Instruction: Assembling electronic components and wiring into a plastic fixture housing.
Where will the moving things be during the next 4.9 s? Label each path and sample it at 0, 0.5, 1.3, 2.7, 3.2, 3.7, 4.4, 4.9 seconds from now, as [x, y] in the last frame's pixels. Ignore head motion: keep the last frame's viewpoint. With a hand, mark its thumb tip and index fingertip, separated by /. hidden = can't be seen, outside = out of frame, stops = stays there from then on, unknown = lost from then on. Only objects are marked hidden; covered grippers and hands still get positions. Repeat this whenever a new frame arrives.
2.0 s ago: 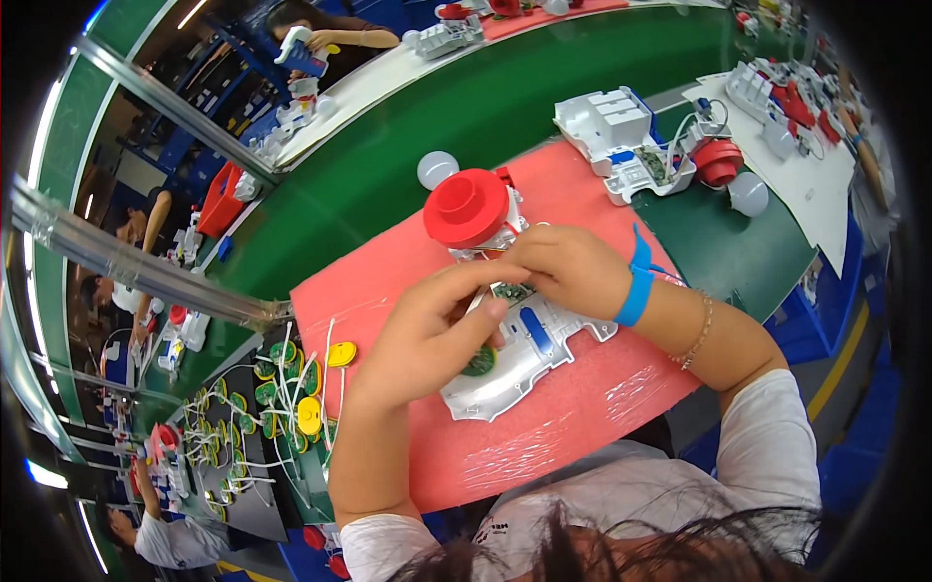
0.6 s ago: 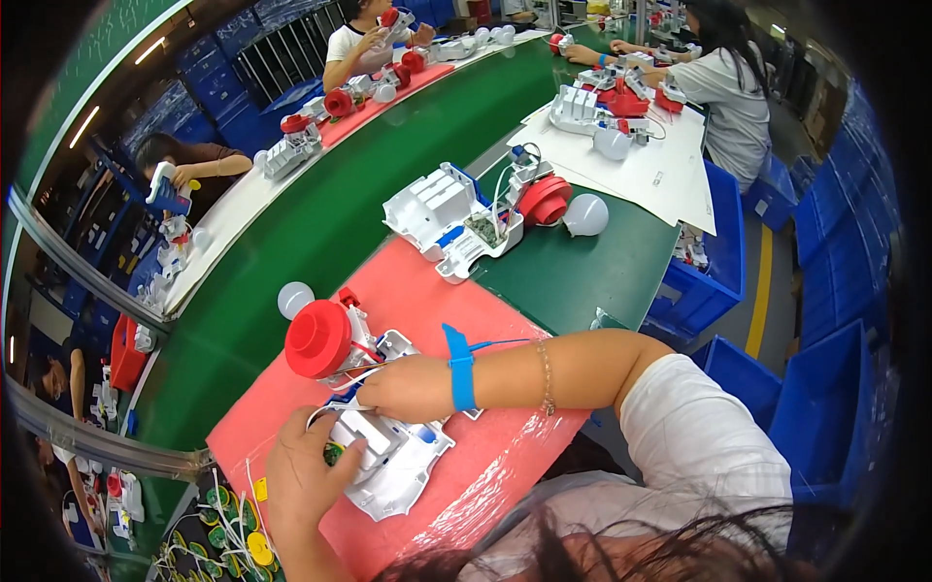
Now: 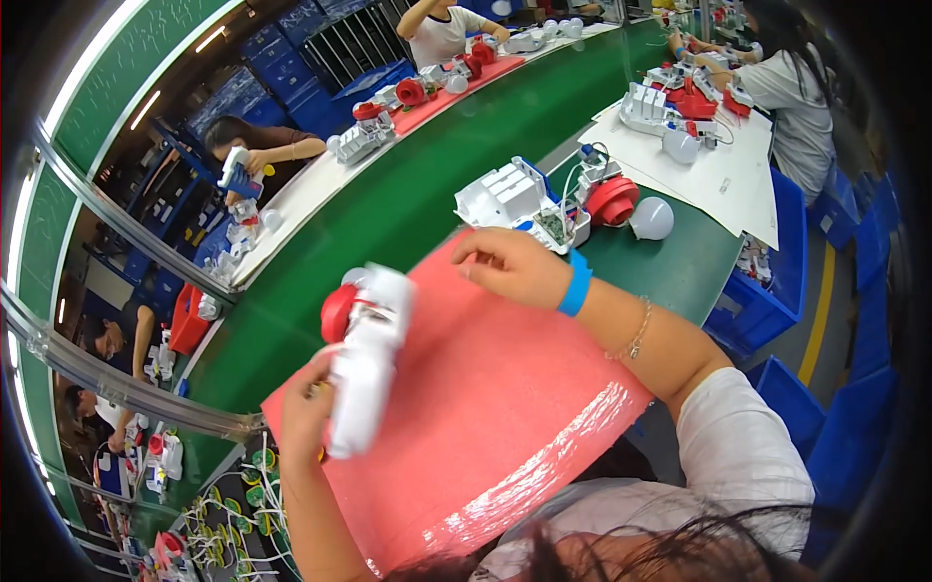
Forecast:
white housing assembly with red wheel and bulb: [366, 356] [346, 231] [263, 355] stops
white housing assembly with red wheel and bulb: [527, 208] [533, 210] [454, 360] [474, 426] [474, 422] [477, 426] [488, 430] [489, 429]
left hand: [342, 382]/[340, 362] [335, 219]/[338, 230] [448, 316]/[416, 248] [404, 323]/[400, 313] [429, 342]/[404, 325] [436, 348]/[403, 324] [453, 353]/[411, 324] [453, 356]/[411, 325]
right hand: [467, 273]/[459, 262] [516, 280]/[509, 261] [474, 452]/[470, 445] [463, 274]/[434, 288] [503, 269]/[479, 260] [486, 397]/[477, 384] [499, 388]/[489, 382] [503, 388]/[489, 382]

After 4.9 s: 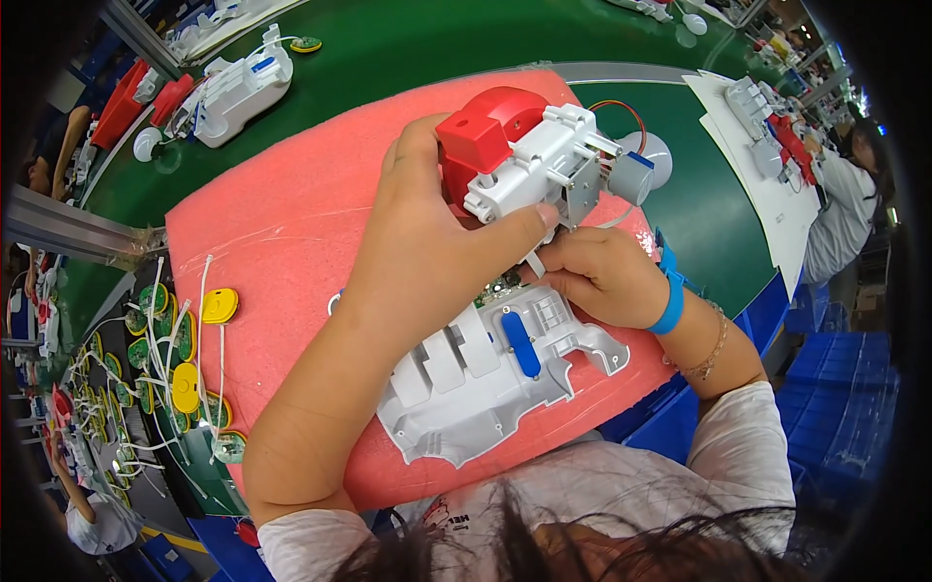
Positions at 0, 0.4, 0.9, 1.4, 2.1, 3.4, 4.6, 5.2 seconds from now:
left hand: [540, 218]/[465, 141] [536, 218]/[465, 136] [532, 220]/[466, 136] [539, 218]/[462, 137] [545, 216]/[473, 128] [535, 224]/[475, 139] [527, 238]/[465, 146] [526, 238]/[462, 149]
right hand: [546, 285]/[530, 270] [546, 288]/[532, 275] [546, 289]/[535, 276] [543, 287]/[531, 268] [541, 277]/[540, 267] [562, 298]/[531, 274] [570, 308]/[531, 274] [550, 309]/[522, 282]

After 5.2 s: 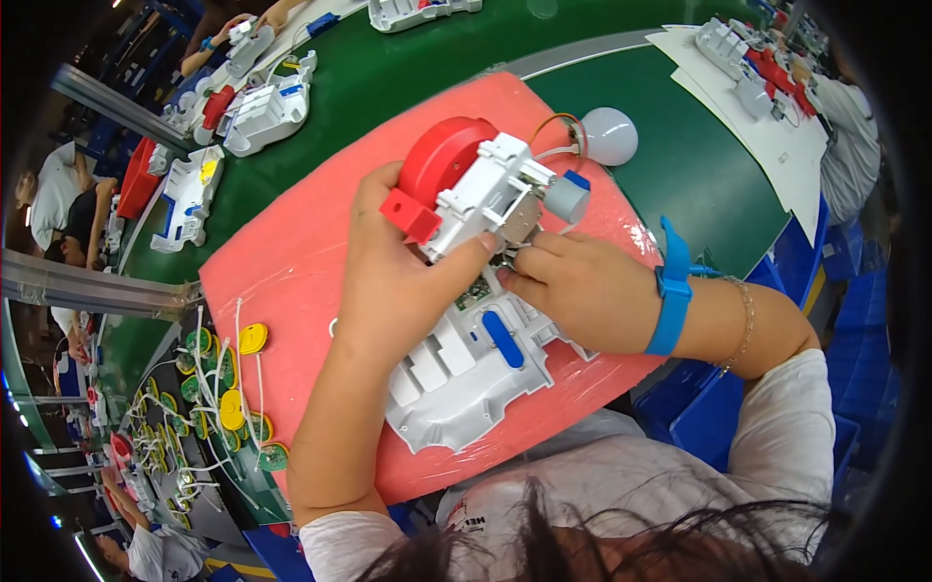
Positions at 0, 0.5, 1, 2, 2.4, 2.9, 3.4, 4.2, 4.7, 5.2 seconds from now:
white housing assembly with red wheel and bulb: [473, 329] [476, 332] [460, 331] [432, 333] [441, 329] [435, 324] [444, 332] stops
white housing assembly with red wheel and bulb: [419, 10] [419, 10] [419, 10] [493, 37] [620, 93] stops
left hand: [486, 238]/[420, 173] [496, 240]/[429, 172] [421, 276]/[364, 212] [393, 274]/[351, 228] [388, 243]/[348, 215] [380, 202]/[346, 185] [388, 206]/[349, 194] [402, 216]/[362, 192] [417, 224]/[362, 186] [416, 225]/[364, 187]
right hand: [543, 299]/[511, 279] [544, 297]/[521, 278] [589, 186]/[551, 177] [545, 80]/[545, 61] [626, 191]/[615, 163] [475, 261]/[469, 260] [453, 287]/[445, 279] [474, 294]/[465, 288] [475, 293]/[463, 290] [468, 297]/[468, 285]

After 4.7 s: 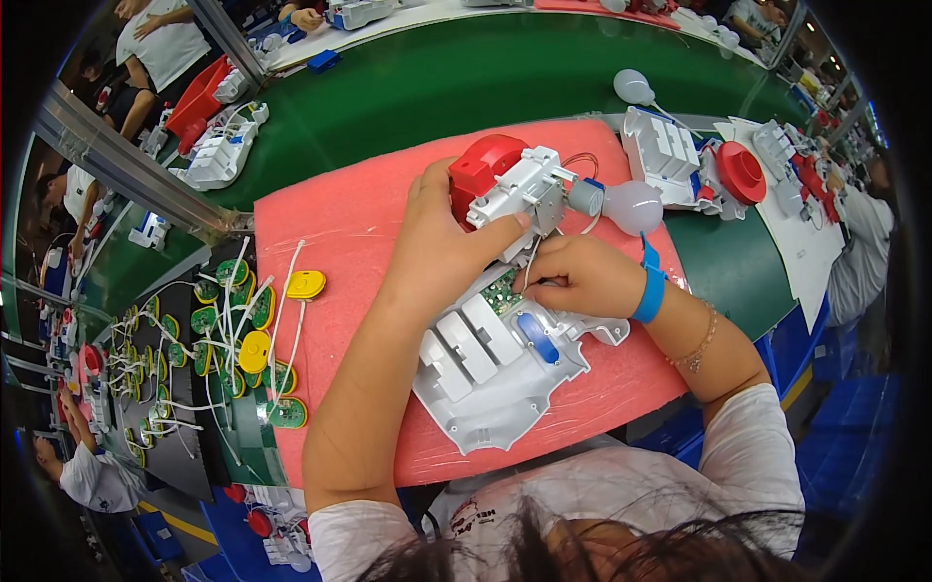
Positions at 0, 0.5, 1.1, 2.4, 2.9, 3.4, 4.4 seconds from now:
white housing assembly with red wheel and bulb: [507, 326] [506, 327] [507, 325] [488, 325] [492, 350] [488, 334] [520, 348]
yellow button module with white cable: [255, 351] [255, 351] [255, 351] [246, 357] [225, 296] [202, 300] hidden
left hand: [520, 222]/[465, 175] [519, 222]/[468, 176] [520, 225]/[470, 176] [306, 311]/[287, 299] [299, 259]/[298, 220] [159, 254]/[185, 216] [418, 225]/[429, 256]
right hand: [538, 298]/[526, 293] [531, 299]/[531, 290] [536, 299]/[535, 292] [557, 283]/[536, 274] [530, 276]/[505, 253] [532, 260]/[513, 250] [578, 245]/[572, 215]

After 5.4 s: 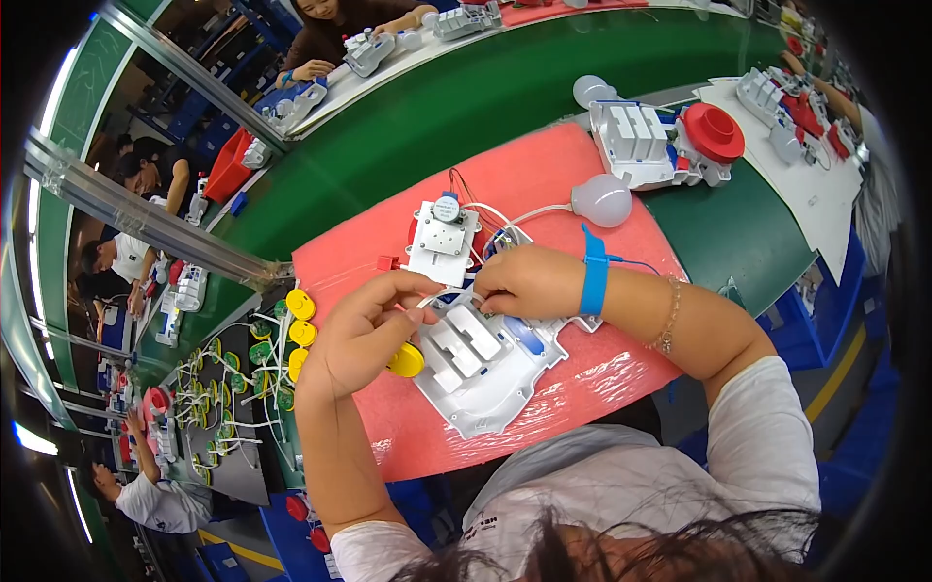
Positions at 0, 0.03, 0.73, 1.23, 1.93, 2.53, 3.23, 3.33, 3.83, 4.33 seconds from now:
white housing assembly with red wheel and bulb: [492, 335] [493, 335] [486, 335] [484, 342] [489, 336] [380, 235] [413, 111] [433, 108] [356, 141] [356, 141]
white housing assembly with red wheel and bulb: [655, 145] [655, 145] [655, 145] [655, 145] [655, 145] [655, 145] [655, 145] [655, 145] [596, 169] [516, 334]
yellow button module with white cable: [405, 359] [405, 359] [406, 362] [415, 378] hidden hidden [418, 136] [435, 118] [361, 146] [361, 146]
left hand: [419, 313]/[434, 286] [417, 314]/[432, 286] [419, 318]/[435, 293] [425, 341]/[436, 317] [480, 379]/[436, 312] [359, 251]/[399, 257] [422, 93]/[404, 112] [419, 81]/[408, 100] [477, 147]/[469, 118] [540, 278]/[497, 194]
right hand: [487, 308]/[487, 300] [487, 309]/[488, 301] [492, 312]/[487, 303] [493, 317]/[488, 312] [494, 320]/[484, 313] [589, 111]/[578, 105] [596, 237]/[590, 211] [603, 223]/[595, 200] [579, 249]/[562, 225] [576, 437]/[534, 428]

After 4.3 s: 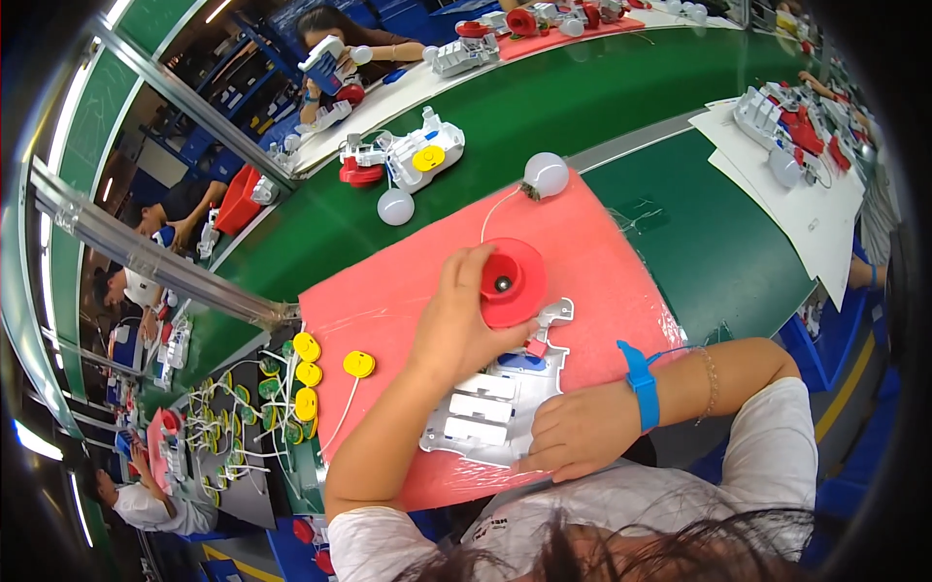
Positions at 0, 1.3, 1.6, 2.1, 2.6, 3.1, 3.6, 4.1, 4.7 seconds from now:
white housing assembly with red wheel and bulb: [502, 386] [489, 394] [477, 394] [495, 389] [506, 398] [499, 402] [498, 404] [494, 409] [495, 381]
yellow button module with white cable: [358, 364] [361, 370] [290, 347] [355, 259] [402, 317] [380, 343] [377, 346] [377, 351] [480, 500]
left hand: [529, 330]/[487, 250] [373, 382]/[344, 365] [301, 346]/[323, 337] [371, 253]/[407, 248] [433, 320]/[439, 297] [419, 327]/[420, 301] [416, 333]/[418, 299] [420, 338]/[420, 304] [481, 433]/[465, 384]
right hand: [561, 479]/[520, 470] [563, 421]/[550, 396] [556, 392]/[540, 371] [481, 345]/[475, 337] [494, 376]/[483, 373] [490, 375]/[479, 371] [496, 377]/[485, 374] [494, 382]/[481, 376] [503, 310]/[486, 309]

